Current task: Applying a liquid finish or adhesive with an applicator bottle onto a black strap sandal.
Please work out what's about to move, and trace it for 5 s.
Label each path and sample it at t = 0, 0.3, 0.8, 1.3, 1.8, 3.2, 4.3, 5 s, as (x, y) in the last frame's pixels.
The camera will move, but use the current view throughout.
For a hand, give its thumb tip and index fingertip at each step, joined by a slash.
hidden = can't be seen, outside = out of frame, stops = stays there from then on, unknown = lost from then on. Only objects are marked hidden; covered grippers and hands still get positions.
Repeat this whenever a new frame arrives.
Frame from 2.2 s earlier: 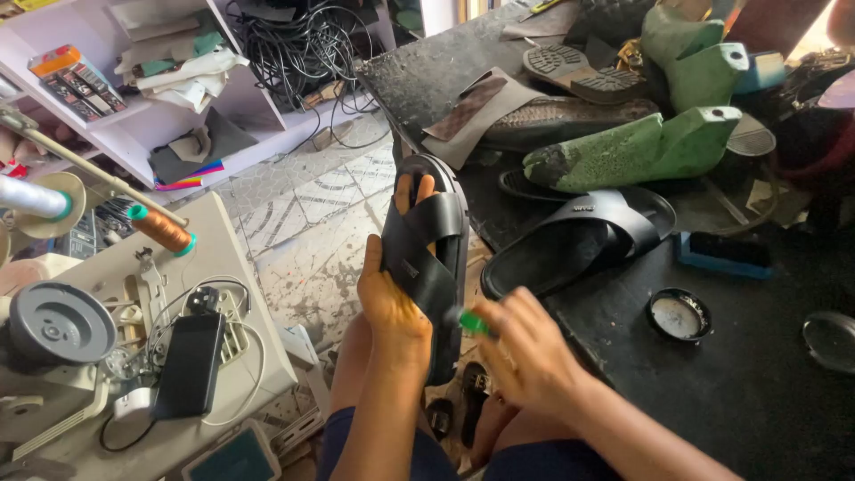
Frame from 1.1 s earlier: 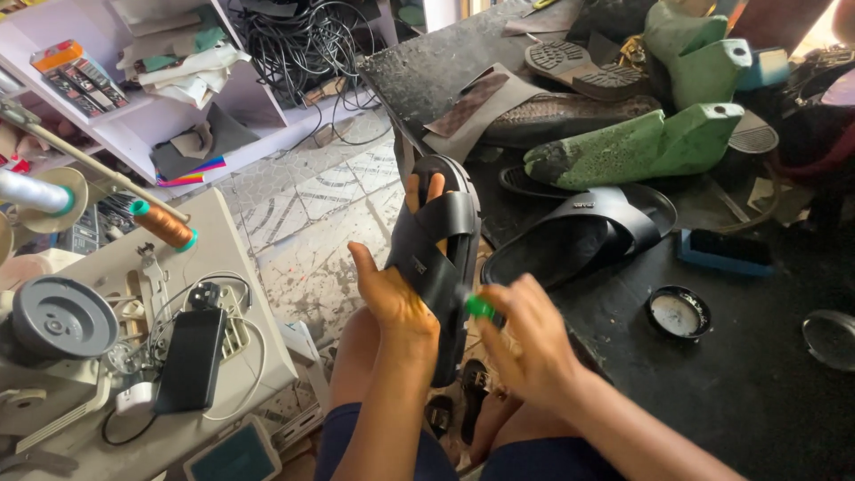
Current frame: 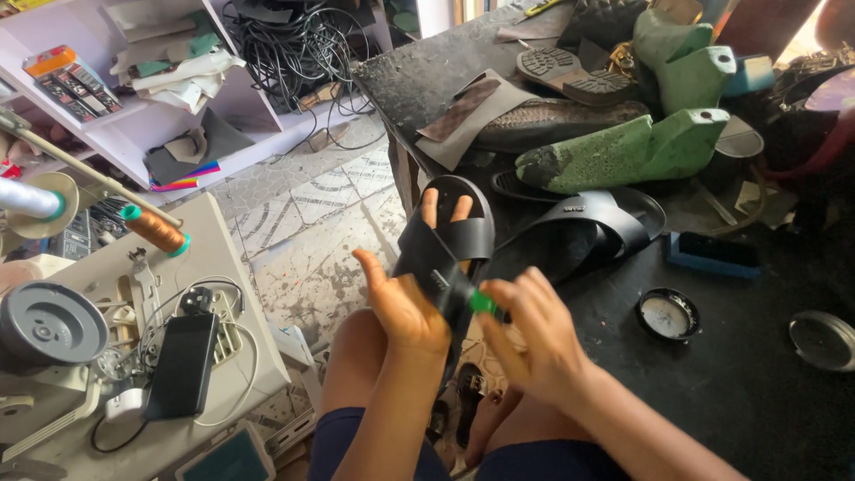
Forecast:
black cross-strap sandal: (444, 278) (443, 278) (449, 277) (450, 276) (438, 278) (439, 280) (456, 284) (442, 298)
small green and black applicator brush: (481, 302) (487, 296) (478, 331) (481, 295) (474, 329) (533, 277) (509, 293) (514, 313)
left hand: (350, 246)/(433, 193) (347, 249)/(432, 195) (358, 249)/(446, 197) (369, 259)/(454, 201) (356, 266)/(436, 201) (344, 260)/(440, 202) (389, 277)/(482, 213) (433, 322)/(495, 224)
right hand: (482, 316)/(486, 296) (487, 308)/(489, 290) (479, 343)/(481, 319) (477, 311)/(486, 282) (471, 348)/(475, 321) (544, 278)/(537, 270) (498, 296)/(509, 281) (510, 300)/(521, 285)

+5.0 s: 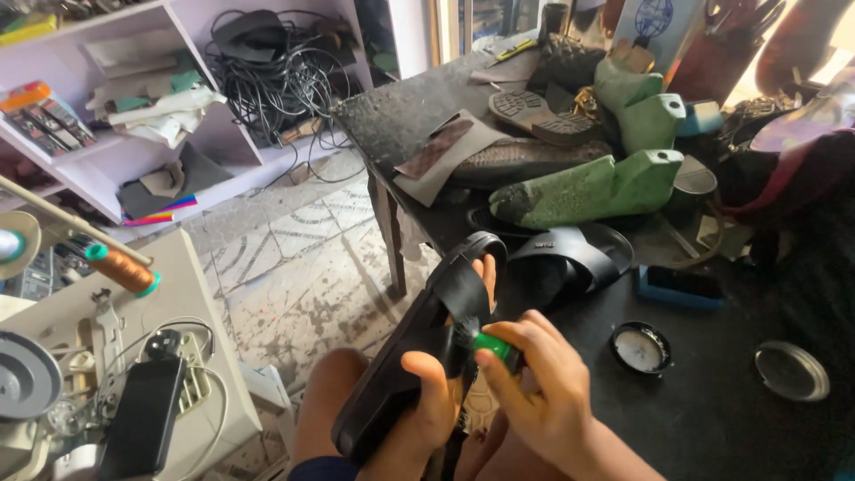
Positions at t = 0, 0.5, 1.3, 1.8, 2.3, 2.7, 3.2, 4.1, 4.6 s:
black cross-strap sandal: (421, 334) (418, 348) (416, 359) (420, 361) (425, 361) (428, 361) (433, 358) (431, 370) (434, 374)
small green and black applicator brush: (492, 347) (519, 327) (521, 324) (523, 314) (523, 308) (529, 295) (531, 288) (547, 289) (524, 324)
left hand: (411, 359)/(472, 259) (456, 381)/(469, 300) (510, 367)/(502, 293) (495, 389)/(511, 322) unknown
right hand: (488, 334)/(498, 319) (509, 330)/(517, 316) (514, 333)/(519, 313) (510, 332)/(523, 312) (513, 322)/(525, 298) (518, 311)/(528, 291) (518, 309)/(525, 290) (534, 300)/(539, 290) (519, 315)/(533, 308)

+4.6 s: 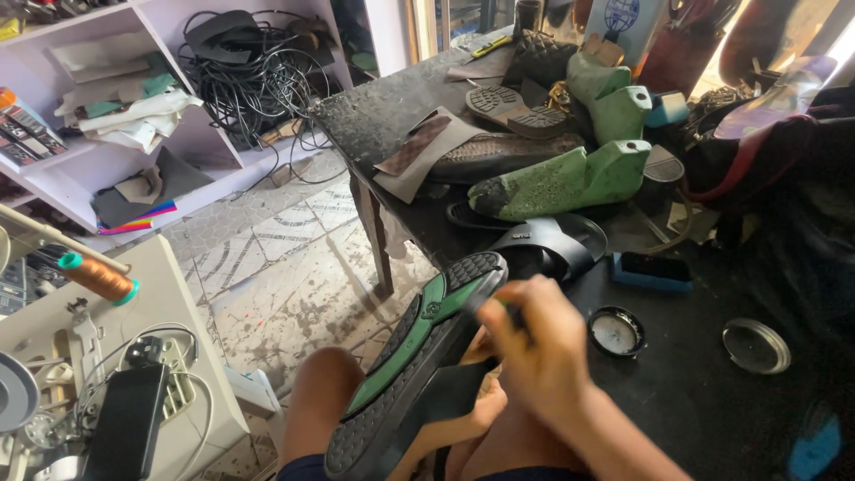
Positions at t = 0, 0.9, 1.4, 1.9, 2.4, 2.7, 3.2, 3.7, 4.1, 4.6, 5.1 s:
black cross-strap sandal: (414, 363) (418, 357) (409, 360) (408, 359) (414, 358) (414, 355) (405, 347) (395, 339) (397, 327) (412, 320) (403, 318)
small green and black applicator brush: (497, 307) (493, 307) (456, 343) (465, 324) (509, 282) (513, 276) (511, 286) (484, 304) (490, 295) (470, 311) (440, 353)
left hand: (501, 374)/(500, 345) (495, 377)/(497, 337) (497, 381)/(495, 354) (494, 380)/(495, 359) (495, 376)/(501, 328) (498, 379)/(507, 316) (483, 374)/(481, 308) (438, 360)/(464, 293) (389, 341)/(458, 276) (347, 315)/(448, 263) (329, 303)/(431, 256)
right hand: (491, 299)/(505, 292) (460, 337)/(476, 326) (465, 354)/(455, 330) (481, 360)/(456, 332) (493, 303)/(496, 283) (497, 295)/(500, 280) (528, 284)/(531, 263) (483, 307)/(489, 290) (476, 323)/(483, 299) (460, 338)/(463, 312) (443, 358)/(444, 336)

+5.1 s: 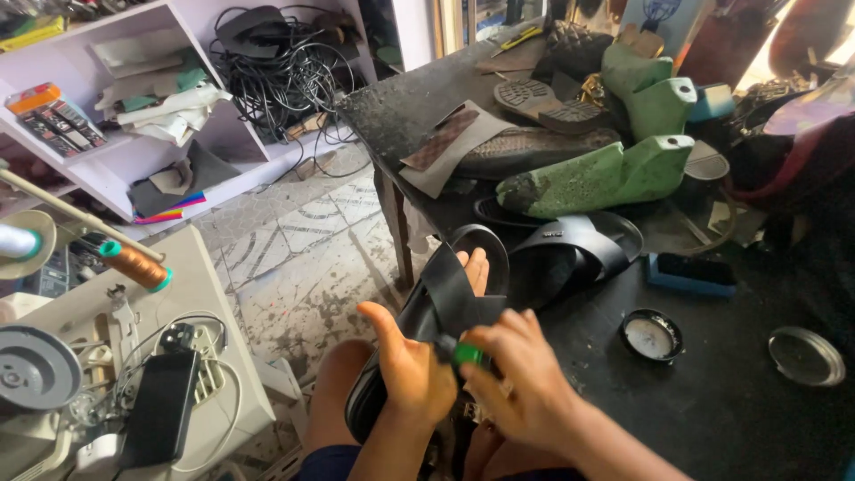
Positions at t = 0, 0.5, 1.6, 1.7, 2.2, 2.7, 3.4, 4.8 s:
black cross-strap sandal: (430, 318) (422, 316) (417, 307) (416, 305) (401, 306) (407, 305) (406, 309) (449, 320)
small green and black applicator brush: (468, 355) (472, 358) (452, 355) (456, 347) (445, 388) (456, 346) (616, 278) (716, 283)
left hand: (356, 301)/(460, 256) (322, 297)/(429, 245) (318, 288)/(398, 233) (317, 287)/(394, 231) (308, 290)/(376, 229) (303, 291)/(376, 229) (321, 279)/(390, 246) (396, 300)/(439, 243)
right hand: (470, 361)/(472, 339) (470, 355)/(471, 333) (448, 381)/(449, 349) (452, 366)/(454, 336) (447, 394)/(443, 367) (451, 367)/(452, 342) (628, 269)/(626, 271) (709, 279)/(725, 286)

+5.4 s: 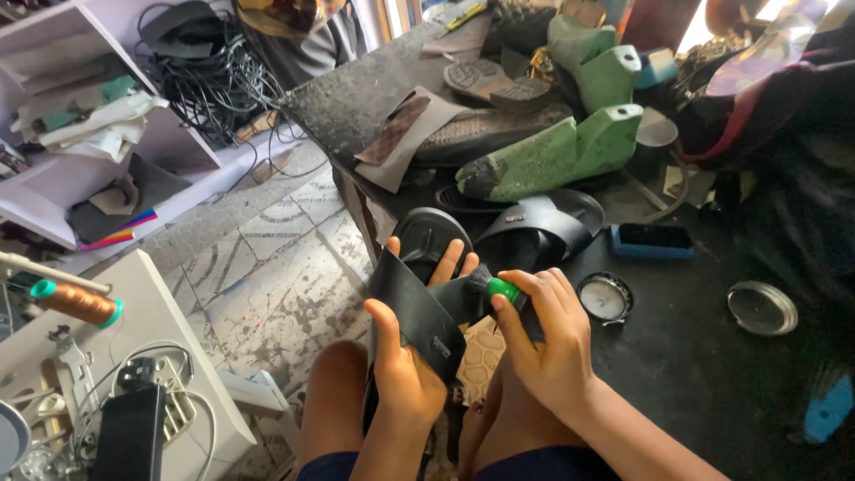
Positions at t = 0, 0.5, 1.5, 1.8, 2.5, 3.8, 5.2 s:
black cross-strap sandal: (422, 313) (432, 303) (445, 312) (445, 313) (441, 319) (437, 311) (458, 314)
small green and black applicator brush: (502, 290) (495, 291) (498, 308) (490, 314) (517, 285) (518, 287) (530, 286)
left hand: (359, 307)/(396, 240) (352, 310)/(399, 240) (371, 321)/(422, 243) (370, 321)/(419, 243) (346, 306)/(404, 242) (342, 303)/(418, 238) (362, 316)/(458, 253)
right hand: (484, 310)/(492, 287) (480, 310)/(489, 288) (491, 317)/(497, 296) (495, 314)/(499, 298) (502, 300)/(509, 281) (506, 292)/(512, 281) (513, 292)/(517, 289)

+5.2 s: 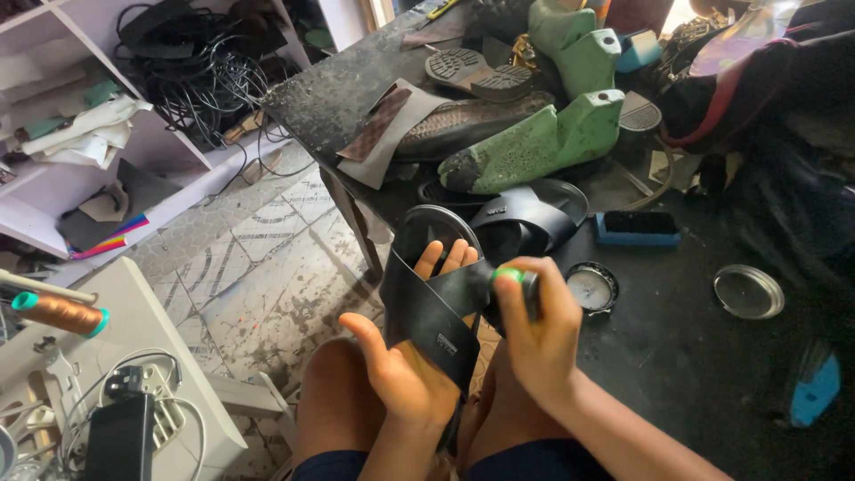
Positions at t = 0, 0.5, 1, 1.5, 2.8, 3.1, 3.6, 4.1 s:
black cross-strap sandal: (436, 310) (433, 305) (429, 310) (424, 313) (365, 328) (373, 330) (363, 353) (351, 353)
small green and black applicator brush: (509, 279) (496, 280) (491, 291) (497, 282) (514, 308) (473, 335) (413, 354) (415, 367)
left hand: (335, 316)/(435, 247) (347, 328)/(443, 248) (362, 327)/(433, 244) (341, 324)/(411, 239) (414, 304)/(427, 263) (423, 355)/(420, 289) (343, 388)/(410, 276) (347, 384)/(411, 280)
right hand: (491, 285)/(496, 282) (476, 291)/(485, 282) (482, 297)/(480, 287) (477, 297)/(483, 289) (509, 309)/(509, 292) (471, 343)/(472, 311) (406, 365)/(415, 339) (411, 367)/(415, 341)

